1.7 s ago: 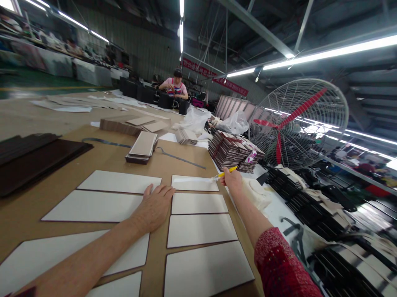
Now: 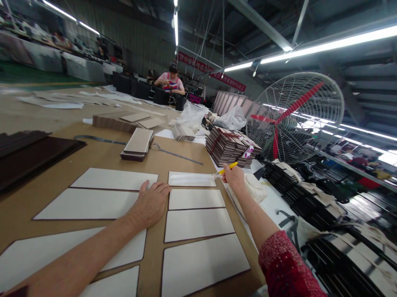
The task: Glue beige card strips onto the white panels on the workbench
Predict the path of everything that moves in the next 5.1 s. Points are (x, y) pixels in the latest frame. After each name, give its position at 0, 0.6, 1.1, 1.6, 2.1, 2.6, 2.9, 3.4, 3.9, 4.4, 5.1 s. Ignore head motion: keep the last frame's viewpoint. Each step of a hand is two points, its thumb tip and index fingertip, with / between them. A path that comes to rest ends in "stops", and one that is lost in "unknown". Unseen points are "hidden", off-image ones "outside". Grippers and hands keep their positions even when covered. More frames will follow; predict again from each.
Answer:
yellow-handled glue brush: (225, 171) (190, 168) (217, 169) (198, 182) (201, 183) (227, 186) (234, 186) (198, 191) (215, 191) (238, 194) (198, 210)
left hand: (161, 198)/(171, 190) (164, 196)/(173, 190) (165, 194)/(172, 189) (157, 221)/(172, 214) (155, 223)/(172, 214) (155, 223)/(172, 213) (156, 222)/(172, 214) (156, 222)/(172, 214) (156, 222)/(171, 215) (157, 222)/(171, 215) (147, 261)/(170, 244)
right hand: (224, 163)/(224, 166) (190, 161)/(189, 166) (218, 162)/(216, 171) (200, 171)/(197, 181) (200, 175)/(199, 184) (225, 179)/(226, 187) (233, 178)/(233, 188) (201, 182)/(198, 191) (216, 184)/(215, 194) (236, 187)/(237, 197) (200, 199)/(200, 206)

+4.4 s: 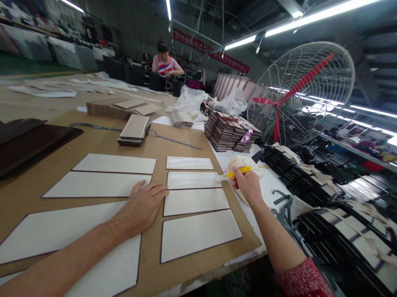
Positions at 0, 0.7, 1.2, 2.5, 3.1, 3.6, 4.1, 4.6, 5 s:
yellow-handled glue brush: (234, 174) (194, 188) (211, 189) (196, 198) (236, 197) (239, 199) (204, 219) (213, 218) (241, 216)
left hand: (157, 199)/(170, 194) (148, 231)/(169, 217) (146, 233)/(169, 220) (146, 231)/(170, 219) (146, 231)/(167, 222) (149, 233)/(167, 222) (153, 272)/(168, 256) (151, 275)/(168, 255) (146, 274)/(167, 256)
right hand: (232, 168)/(233, 177) (196, 179)/(196, 185) (212, 181)/(212, 186) (199, 189)/(199, 195) (237, 189)/(237, 195) (242, 192)/(241, 195) (208, 207)/(207, 215) (213, 207)/(214, 217) (241, 205)/(242, 214)

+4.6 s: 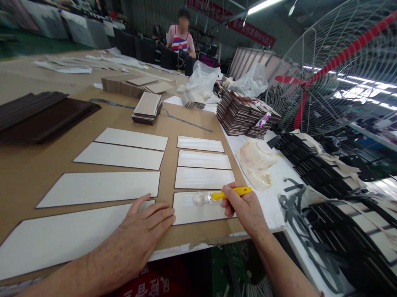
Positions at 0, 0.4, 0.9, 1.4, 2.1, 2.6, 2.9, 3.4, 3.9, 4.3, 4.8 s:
yellow-handled glue brush: (222, 195) (250, 196) (266, 196) (211, 207) (260, 207) (265, 187) (189, 139) (138, 116) (149, 114) (208, 128) (200, 134)
left hand: (164, 233)/(179, 220) (160, 232)/(178, 221) (161, 231)/(178, 223) (162, 236)/(177, 227) (159, 235)/(176, 228) (162, 233)/(175, 222) (96, 159)/(116, 155) (96, 149)/(109, 140) (100, 146)/(108, 143) (121, 148)/(128, 141) (166, 152)/(180, 147)
right hand: (223, 184)/(223, 194) (251, 186)/(251, 195) (268, 188)/(266, 194) (214, 195)/(214, 206) (261, 198)/(261, 208) (263, 177)/(260, 180) (189, 127)/(193, 135) (137, 105)/(140, 112) (150, 103)/(150, 111) (210, 118)/(207, 125) (200, 127)/(200, 131)

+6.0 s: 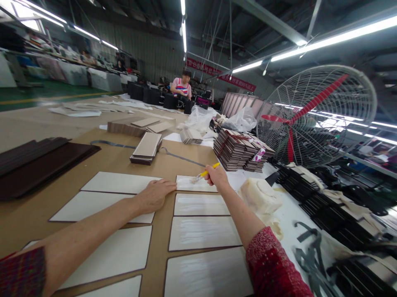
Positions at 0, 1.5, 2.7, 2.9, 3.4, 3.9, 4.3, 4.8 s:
yellow-handled glue brush: (205, 173) (194, 175) (226, 177) (228, 177) (190, 164) (126, 160) (117, 162) (140, 165)
left hand: (162, 195)/(178, 189) (162, 194)/(177, 189) (161, 194)/(176, 190) (161, 194)/(176, 190) (131, 187)/(149, 181) (72, 190)/(95, 183) (74, 191)/(97, 185) (71, 191)/(94, 186)
right hand: (204, 167)/(204, 170) (191, 171)/(193, 177) (223, 173)/(225, 176) (224, 172)/(225, 176) (190, 158)/(190, 163) (122, 151)/(124, 162) (113, 155)/(114, 164) (133, 159)/(137, 164)

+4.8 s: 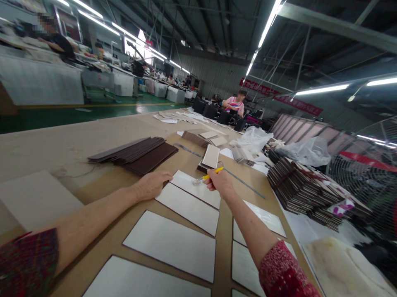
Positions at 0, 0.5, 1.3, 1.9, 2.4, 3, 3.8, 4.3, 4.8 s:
yellow-handled glue brush: (208, 177) (231, 188) (190, 175) (216, 187) (234, 194) (223, 190) (206, 175) (216, 185) (226, 188)
right hand: (205, 170)/(205, 174) (227, 181)/(227, 187) (189, 166)/(187, 172) (213, 179)/(214, 186) (230, 185)/(231, 194) (220, 182)/(221, 189) (203, 168)/(202, 175) (213, 178)/(214, 183) (223, 182)/(222, 188)

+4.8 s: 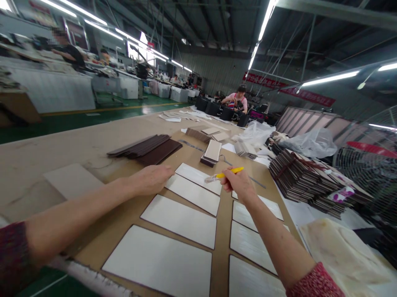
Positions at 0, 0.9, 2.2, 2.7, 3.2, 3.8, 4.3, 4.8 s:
yellow-handled glue brush: (224, 175) (194, 175) (222, 190) (208, 178) (183, 181) (217, 194) (229, 193) (194, 185)
right hand: (222, 170)/(221, 175) (194, 171)/(193, 174) (217, 183)/(220, 192) (207, 173)/(207, 178) (180, 177)/(182, 181) (216, 189)/(216, 196) (227, 190)/(226, 194) (192, 184)/(192, 189)

